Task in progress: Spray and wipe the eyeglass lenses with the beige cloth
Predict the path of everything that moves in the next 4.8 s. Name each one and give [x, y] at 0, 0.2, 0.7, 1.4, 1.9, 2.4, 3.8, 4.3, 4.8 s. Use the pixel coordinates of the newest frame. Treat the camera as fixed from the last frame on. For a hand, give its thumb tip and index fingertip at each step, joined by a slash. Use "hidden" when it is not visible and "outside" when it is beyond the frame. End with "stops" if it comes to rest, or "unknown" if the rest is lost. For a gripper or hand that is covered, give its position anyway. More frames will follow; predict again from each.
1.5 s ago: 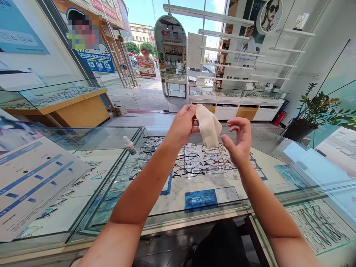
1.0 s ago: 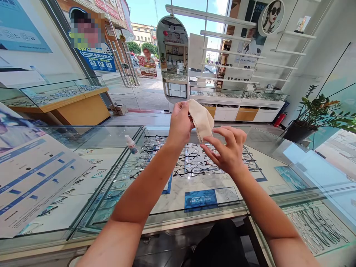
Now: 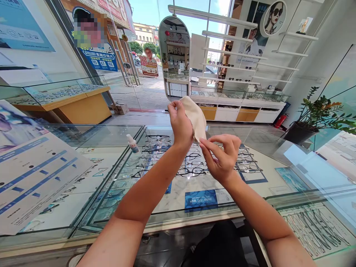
beige cleaning cloth: [196, 117] [196, 117] [195, 118] [202, 118] [217, 135] [210, 132] [209, 124] [215, 126] [225, 131]
left hand: [175, 95]/[181, 105] [176, 93]/[181, 106] [174, 91]/[182, 101] [187, 98]/[196, 101] [206, 115]/[212, 118] [211, 116]/[209, 117] [202, 101]/[196, 106] [211, 105]/[203, 106] [216, 111]/[208, 114]
right hand: [203, 144]/[199, 141] [203, 145]/[197, 142] [203, 146]/[194, 158] [215, 115]/[220, 124] [228, 126]/[239, 126] [226, 132]/[221, 138] [220, 138]/[220, 136] [233, 126]/[224, 130] [240, 124]/[240, 127]

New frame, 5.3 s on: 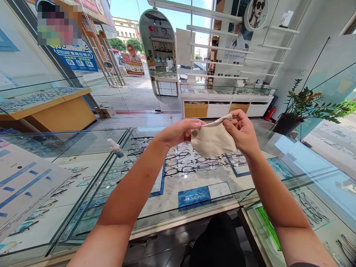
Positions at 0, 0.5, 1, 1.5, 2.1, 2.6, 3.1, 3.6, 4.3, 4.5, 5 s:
beige cleaning cloth: [213, 139] [217, 154] [202, 142] [209, 134] [186, 162] [170, 190] [166, 192] stops
thin round-framed eyeglasses: hidden hidden hidden [227, 142] [224, 129] [215, 128] [186, 139] [170, 138] [172, 140] [173, 141] [174, 144]
left hand: [206, 126]/[205, 129] [218, 152]/[212, 153] [206, 129]/[207, 129] [205, 126]/[208, 124] [176, 151]/[184, 142] [158, 172]/[163, 169] [151, 145]/[152, 142] [168, 139]/[170, 139] [174, 143]/[170, 144] [173, 142]/[171, 144] [149, 134]/[151, 134]
right hand: [224, 120]/[229, 120] [213, 137]/[214, 135] [228, 136]/[227, 139] [230, 144]/[227, 144] [228, 132]/[226, 130] [219, 133]/[214, 132] [192, 140]/[188, 141] [174, 145]/[169, 141] [173, 142]/[175, 144] [174, 142]/[175, 143] [176, 145]/[178, 147]

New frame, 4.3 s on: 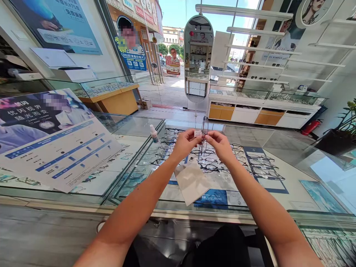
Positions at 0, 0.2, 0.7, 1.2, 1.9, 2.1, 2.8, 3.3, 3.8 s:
thin round-framed eyeglasses: [204, 134] [205, 135] [204, 138] [214, 129] [223, 126] [224, 126] [224, 125] [220, 126] [203, 137]
small spray bottle: [154, 134] [154, 134] [154, 134] [154, 134] [154, 134] [154, 134] [153, 134] [178, 128] [188, 136]
left hand: [206, 137]/[201, 138] [205, 136]/[202, 138] [184, 125]/[186, 125] [198, 135]/[202, 130] [202, 137]/[200, 136] [199, 134]/[194, 123] [162, 135]/[155, 133] [184, 121]/[183, 127] [184, 123]/[189, 137]
right hand: [205, 136]/[205, 138] [206, 136]/[206, 138] [208, 140]/[208, 142] [216, 131]/[216, 133] [225, 126]/[223, 127] [227, 126]/[225, 127] [228, 125]/[226, 128] [222, 129]/[220, 130] [205, 138]/[204, 141]

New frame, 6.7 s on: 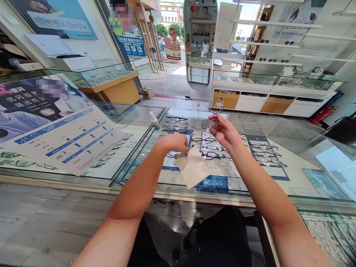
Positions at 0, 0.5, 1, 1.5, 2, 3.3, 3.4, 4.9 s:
beige cleaning cloth: [193, 168] [193, 167] [193, 157] [197, 124] [210, 130] [203, 140] [202, 140] [207, 136]
thin round-framed eyeglasses: [215, 117] [215, 117] [215, 117] [219, 113] [218, 114] [208, 119] [207, 118] [211, 118]
left hand: [185, 153]/[184, 154] [186, 155]/[183, 154] [193, 149]/[188, 141] [195, 120]/[197, 115] [209, 127]/[212, 118] [208, 134]/[204, 135] [209, 133]/[207, 132] [212, 131]/[213, 132]
right hand: [216, 114]/[214, 118] [217, 114]/[214, 117] [218, 113]/[216, 116] [223, 111]/[220, 113] [221, 113]/[216, 113] [210, 120]/[207, 123] [210, 121]/[207, 125] [214, 117]/[210, 121]

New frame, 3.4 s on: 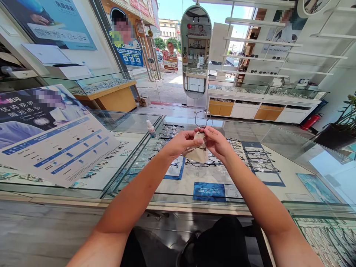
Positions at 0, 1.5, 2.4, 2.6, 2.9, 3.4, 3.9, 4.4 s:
left hand: [204, 140]/[202, 140] [208, 139]/[209, 139] [205, 134]/[204, 131] [203, 131]/[203, 132] [203, 132]/[206, 139] [208, 143]/[210, 140] [206, 137]/[208, 142] [211, 144]/[208, 140]

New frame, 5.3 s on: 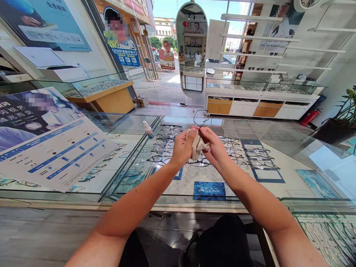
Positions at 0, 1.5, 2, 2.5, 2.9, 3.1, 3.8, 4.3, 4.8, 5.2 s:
beige cleaning cloth: [196, 143] [189, 133] stops
thin round-framed eyeglasses: [200, 127] [194, 132] [194, 132] [193, 133] [194, 132] [194, 132] [193, 131] [193, 133] [191, 134] [189, 135]
left hand: [197, 129]/[200, 134] [187, 122]/[192, 127] [197, 133]/[193, 128] [189, 121]/[191, 129] [195, 131]/[196, 123] [196, 131]/[196, 126] [197, 129]/[192, 131] [189, 124]/[191, 130] [196, 131]/[191, 130] [180, 117]/[186, 126]
right hand: [201, 128]/[200, 131] [199, 131]/[198, 135] [195, 134]/[194, 137] [194, 135]/[193, 138] [195, 134]/[195, 138] [195, 134]/[195, 138] [192, 136]/[191, 139] [196, 134]/[196, 138] [192, 136]/[190, 141] [191, 138]/[190, 140]

